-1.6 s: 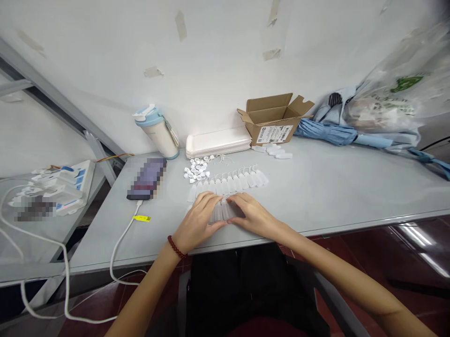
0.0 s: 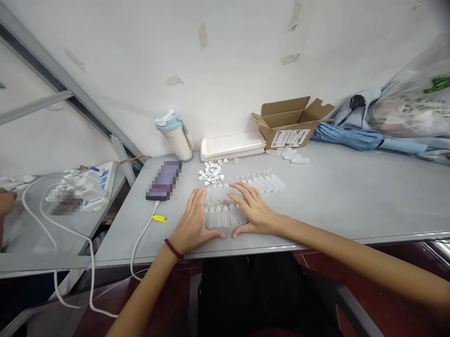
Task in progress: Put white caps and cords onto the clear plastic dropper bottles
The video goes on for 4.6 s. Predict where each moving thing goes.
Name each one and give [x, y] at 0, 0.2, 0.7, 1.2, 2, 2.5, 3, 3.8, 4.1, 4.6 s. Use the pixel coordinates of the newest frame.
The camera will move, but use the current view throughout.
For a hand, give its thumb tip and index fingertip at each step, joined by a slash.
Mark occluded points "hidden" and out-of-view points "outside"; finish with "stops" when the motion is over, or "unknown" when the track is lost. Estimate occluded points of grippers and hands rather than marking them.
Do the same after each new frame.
clear flat plastic dropper bottle: [300, 161] [300, 161] [300, 161] [300, 161] [300, 161] hidden hidden [293, 158] [297, 159] [265, 171]
thin white cord: hidden hidden hidden hidden hidden hidden hidden [225, 162] [224, 155] [247, 168]
left hand: [226, 236]/[208, 188] [228, 235]/[209, 187] [232, 232]/[208, 184] [232, 230]/[210, 183] [203, 196]/[203, 181] [220, 176]/[222, 172] [219, 161]/[224, 163] [219, 167]/[227, 164] [218, 162]/[227, 156] [243, 168]/[249, 168]
right hand: [233, 238]/[227, 195] [231, 238]/[225, 198] [230, 237]/[225, 198] [230, 237]/[226, 197] [242, 216]/[243, 179] [290, 152]/[296, 141] [287, 158]/[287, 149] [291, 164]/[290, 154] [295, 165]/[295, 155] [269, 172]/[266, 167]

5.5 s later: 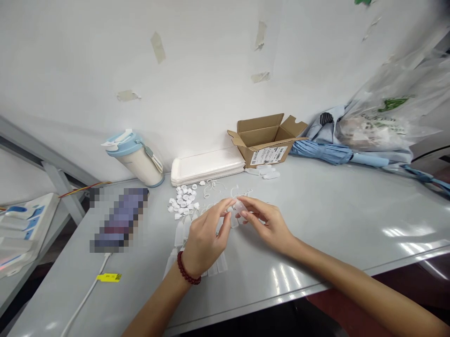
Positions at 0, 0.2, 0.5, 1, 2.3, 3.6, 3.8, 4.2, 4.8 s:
clear flat plastic dropper bottle: [239, 207] [240, 202] [239, 205] [241, 214] [230, 254] stops
clear flat plastic dropper bottle: hidden hidden hidden hidden hidden hidden hidden [251, 169] [221, 199]
thin white cord: [233, 192] [234, 190] [234, 190] [240, 198] hidden [225, 234] [225, 234] [225, 234] hidden
left hand: [228, 215]/[235, 200] [229, 216]/[239, 205] [237, 218]/[239, 206] [246, 228]/[242, 211] [219, 278]/[221, 261] [206, 228]/[210, 224] [207, 201]/[211, 199] [201, 201]/[210, 202] [213, 206]/[220, 192]
right hand: [244, 213]/[235, 199] [245, 211]/[238, 198] [243, 212]/[240, 202] [239, 218]/[240, 210] unknown

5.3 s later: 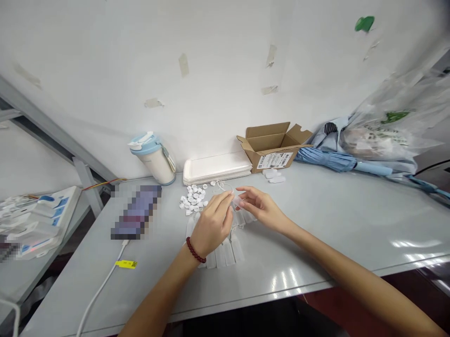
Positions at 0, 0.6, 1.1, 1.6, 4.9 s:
clear flat plastic dropper bottle: [236, 200] [236, 201] [238, 200] [237, 205] [244, 249]
thin white cord: [232, 192] [232, 194] [233, 193] [234, 186] [239, 230]
left hand: [229, 207]/[239, 195] [231, 208]/[239, 195] [231, 208]/[240, 199] [240, 214]/[242, 198] [240, 232]/[232, 209]

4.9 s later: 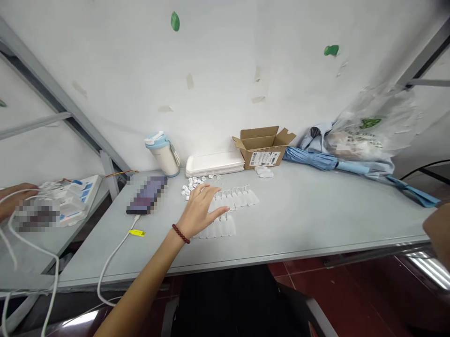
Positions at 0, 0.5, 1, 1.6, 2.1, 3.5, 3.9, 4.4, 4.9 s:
left hand: [225, 208]/[221, 191] [217, 197]/[215, 188] [225, 184]/[230, 181] [232, 178]/[238, 178] [232, 176]/[236, 179] [214, 179]/[217, 180] [214, 180]/[217, 186] [214, 176]/[214, 183] [217, 176]/[217, 180]

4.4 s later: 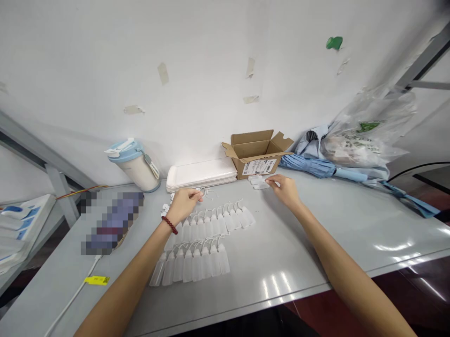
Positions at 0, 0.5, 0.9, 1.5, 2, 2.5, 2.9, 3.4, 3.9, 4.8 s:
clear flat plastic dropper bottle: [261, 186] [262, 187] [244, 192] [222, 225] [216, 291] outside outside outside [232, 336] [238, 256]
thin white cord: [202, 193] [209, 190] [213, 199] [206, 235] [199, 300] outside outside [183, 333] [227, 305] hidden
left hand: [203, 193]/[204, 200] [207, 191]/[208, 196] [221, 198]/[218, 207] [218, 231]/[216, 241] [209, 314]/[203, 300] outside outside outside outside [242, 279]/[244, 254]
right hand: [268, 181]/[264, 184] [265, 190]/[261, 187] [249, 194]/[244, 187] [228, 232]/[221, 223] [223, 304]/[216, 283] outside outside outside outside/[227, 320] [237, 258]/[238, 254]

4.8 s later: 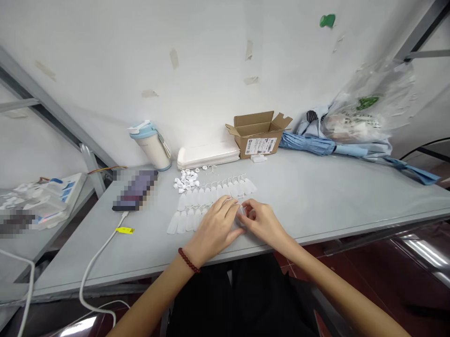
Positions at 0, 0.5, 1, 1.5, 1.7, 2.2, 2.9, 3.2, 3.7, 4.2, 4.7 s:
clear flat plastic dropper bottle: [259, 159] [259, 159] [259, 159] [259, 159] [259, 159] [258, 159] [255, 157] [231, 165] [221, 176] [220, 177] [222, 181]
thin white cord: hidden hidden hidden hidden hidden hidden [205, 165] [193, 163] [205, 171] [212, 175] [218, 179]
left hand: [244, 228]/[245, 208] [238, 221]/[241, 207] [236, 222]/[239, 208] [234, 213]/[231, 192] [211, 180]/[211, 175] [207, 168]/[214, 168] [204, 165]/[206, 170] [190, 164]/[193, 173] [208, 170]/[208, 171] [214, 173]/[217, 177] [220, 179]/[221, 180]
right hand: [239, 213]/[240, 211] [237, 210]/[235, 211] [236, 213]/[233, 211] [243, 187]/[241, 188] [251, 154]/[248, 155] [260, 161]/[255, 157] [257, 162]/[253, 156] [237, 170]/[240, 168] [227, 181]/[232, 182] [224, 184]/[229, 183] [226, 186]/[219, 175]

